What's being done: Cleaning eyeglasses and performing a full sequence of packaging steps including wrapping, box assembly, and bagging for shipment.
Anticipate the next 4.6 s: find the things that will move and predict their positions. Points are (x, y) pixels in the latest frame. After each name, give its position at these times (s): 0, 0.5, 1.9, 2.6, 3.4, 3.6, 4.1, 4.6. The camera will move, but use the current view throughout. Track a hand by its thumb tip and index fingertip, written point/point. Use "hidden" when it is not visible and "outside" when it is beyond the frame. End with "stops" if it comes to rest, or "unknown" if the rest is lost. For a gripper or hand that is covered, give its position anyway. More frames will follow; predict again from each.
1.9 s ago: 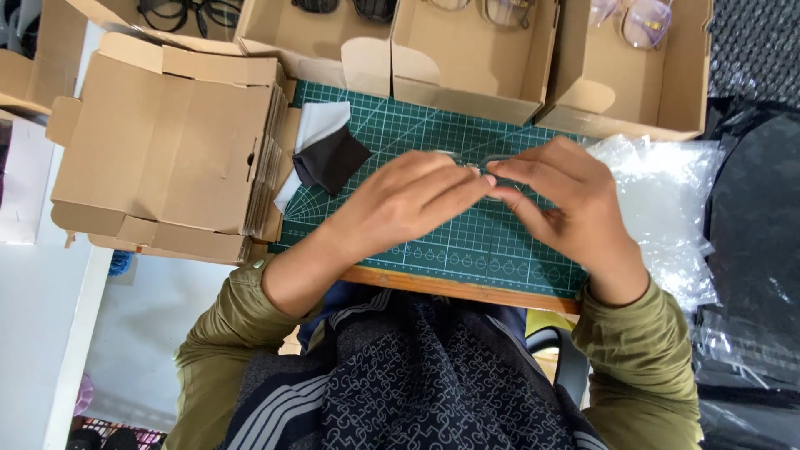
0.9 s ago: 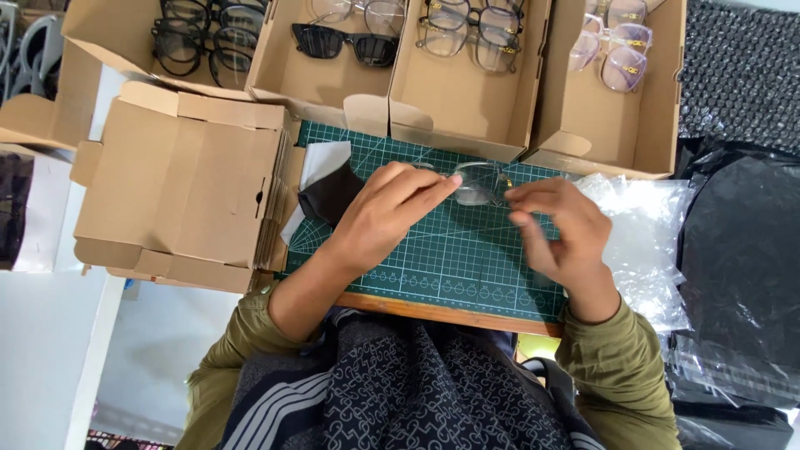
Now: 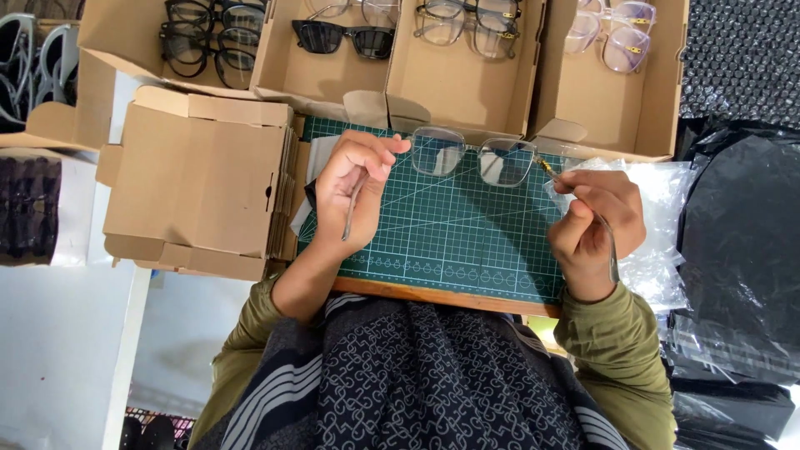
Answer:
clear gray-framed eyeglasses: (472, 149) (471, 150) (481, 214) (479, 206) (469, 131) (467, 135) (463, 127) (491, 170)
left hand: (383, 161)/(382, 180) (394, 171)/(407, 186) (394, 162)/(397, 127) (398, 176)/(386, 117) (398, 157)/(403, 146) (400, 157)/(404, 142) (422, 185)/(417, 183) (451, 227)/(469, 224)
right hand: (581, 202)/(576, 189) (571, 165)/(566, 159) (541, 167)/(536, 156) (544, 160)/(545, 133) (542, 174)/(557, 174) (543, 175)/(555, 176) (540, 188)/(565, 202) (473, 248)/(462, 235)

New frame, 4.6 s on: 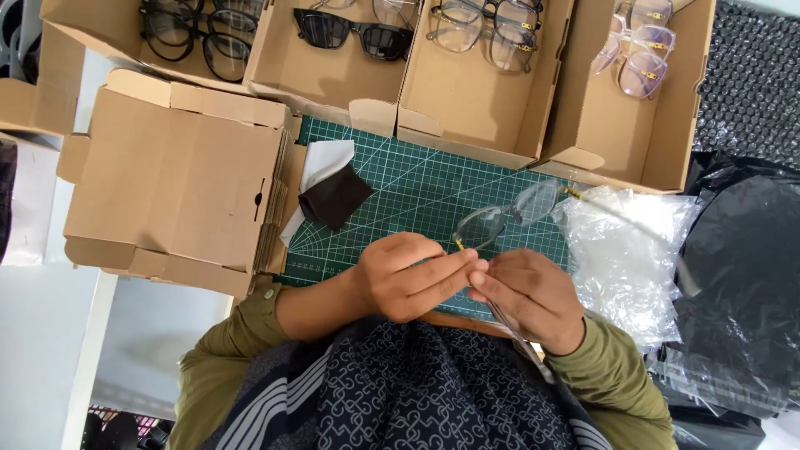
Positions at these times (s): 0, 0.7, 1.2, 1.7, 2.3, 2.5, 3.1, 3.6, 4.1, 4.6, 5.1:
clear gray-framed eyeglasses: (509, 210) (452, 286) (485, 300) (498, 199) (504, 193) (487, 216) (502, 206) (479, 156) (476, 187) (477, 190) (475, 194)
left hand: (463, 271)/(482, 267) (358, 193)/(396, 128) (389, 225)/(424, 203) (407, 201)/(425, 175) (405, 199)/(424, 178) (392, 188)/(413, 172) (403, 198)/(416, 181) (396, 222)/(413, 218) (396, 196)/(402, 186) (397, 203)/(415, 197) (407, 200)/(406, 192)
right hand: (482, 288)/(471, 276) (587, 287)/(568, 299) (581, 232)/(599, 152) (562, 205)/(545, 182) (561, 200)/(552, 181) (552, 199)/(557, 183) (558, 197)/(563, 186) (587, 226)/(573, 214) (591, 213)/(587, 206) (578, 213)/(571, 209) (590, 212)/(579, 206)

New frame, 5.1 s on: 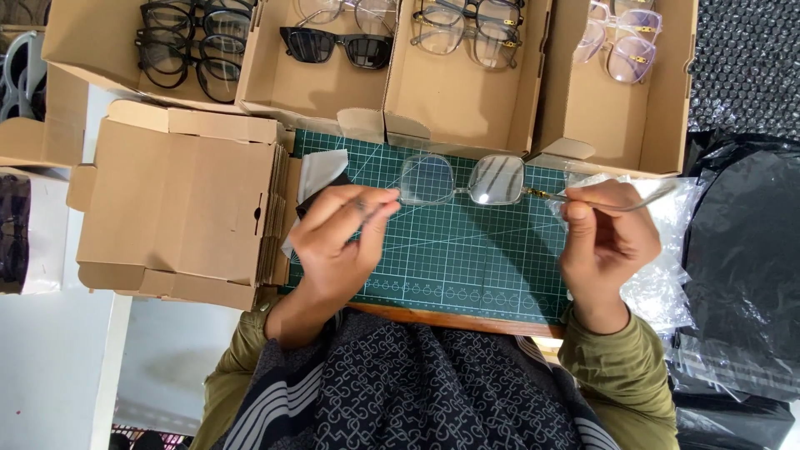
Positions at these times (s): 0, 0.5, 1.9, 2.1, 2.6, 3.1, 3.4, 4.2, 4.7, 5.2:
clear gray-framed eyeglasses: (461, 190) (456, 192) (461, 196) (489, 195) (485, 194) (484, 199) (477, 202) (481, 261) (493, 239) (483, 238)
left hand: (394, 201)/(393, 193) (380, 196)/(381, 194) (398, 219)/(388, 210) (410, 210)/(409, 197) (387, 201)/(392, 187) (393, 205)/(398, 195) (389, 210)/(393, 207) (397, 217)/(400, 181) (398, 218)/(394, 160) (391, 209)/(391, 158)
right hand: (577, 200)/(568, 194) (580, 199)/(574, 195) (592, 204)/(586, 200) (589, 248)/(595, 238) (600, 255)/(608, 244) (594, 253)/(595, 242) (607, 239)/(612, 230) (562, 200)/(548, 182) (559, 199)/(543, 165) (571, 199)/(546, 168)

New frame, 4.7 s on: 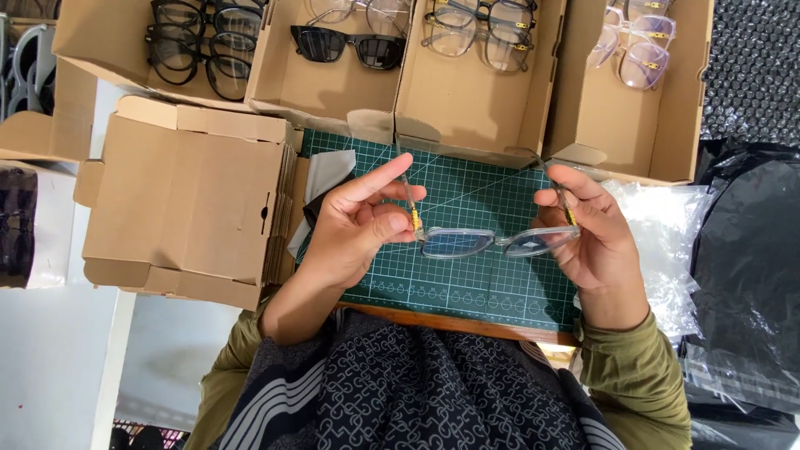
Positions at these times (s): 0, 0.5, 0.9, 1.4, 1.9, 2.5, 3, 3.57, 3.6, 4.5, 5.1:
clear gray-framed eyeglasses: (501, 241) (491, 239) (498, 260) (477, 219) (460, 203) (433, 222) (368, 183) (365, 166) (366, 166) (441, 173) (447, 143)
black cleaning cloth: (320, 200) (320, 200) (320, 200) (320, 200) (320, 200) (320, 200) (320, 200) (327, 194) (328, 195) (472, 193) (498, 148)
left hand: (406, 219)/(403, 160) (400, 209)/(400, 158) (411, 244)/(409, 203) (442, 274)/(446, 269) (459, 280)/(459, 274) (387, 190)/(378, 147) (299, 221)/(303, 211) (312, 217)/(309, 222) (315, 218)/(312, 223) (365, 200)/(360, 200) (374, 183)/(364, 174)
right hand: (569, 202)/(553, 168) (581, 202)/(556, 170) (582, 216)/(576, 178) (559, 199)/(570, 179) (448, 284)/(443, 275) (457, 316)/(455, 315) (454, 211)/(499, 162) (356, 206)/(360, 191) (355, 209)/(362, 193) (498, 197)/(496, 208) (520, 174)/(513, 208)

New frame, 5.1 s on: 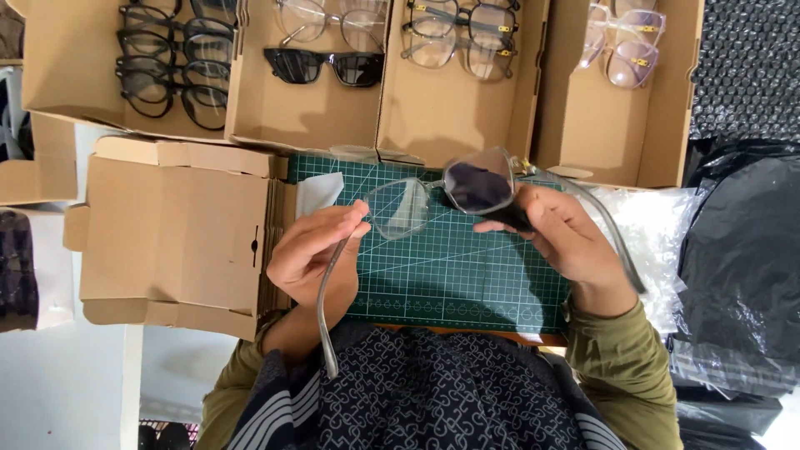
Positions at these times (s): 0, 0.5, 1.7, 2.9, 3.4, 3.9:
clear gray-framed eyeglasses: (435, 185) (439, 197) (449, 210) (461, 203) (475, 226) (478, 229)
black cleaning cloth: (485, 196) (477, 217) (498, 237) (514, 229) (521, 256) (524, 254)
left hand: (366, 225)/(355, 222) (370, 231)/(359, 229) (377, 237)/(371, 237) (394, 249)/(401, 252) (405, 262)/(420, 266) (415, 269)/(414, 261)
right hand: (508, 213)/(503, 243) (482, 219)/(505, 213) (517, 227)/(508, 214) (523, 224)/(573, 206) (518, 213)/(597, 209) (523, 209)/(601, 204)

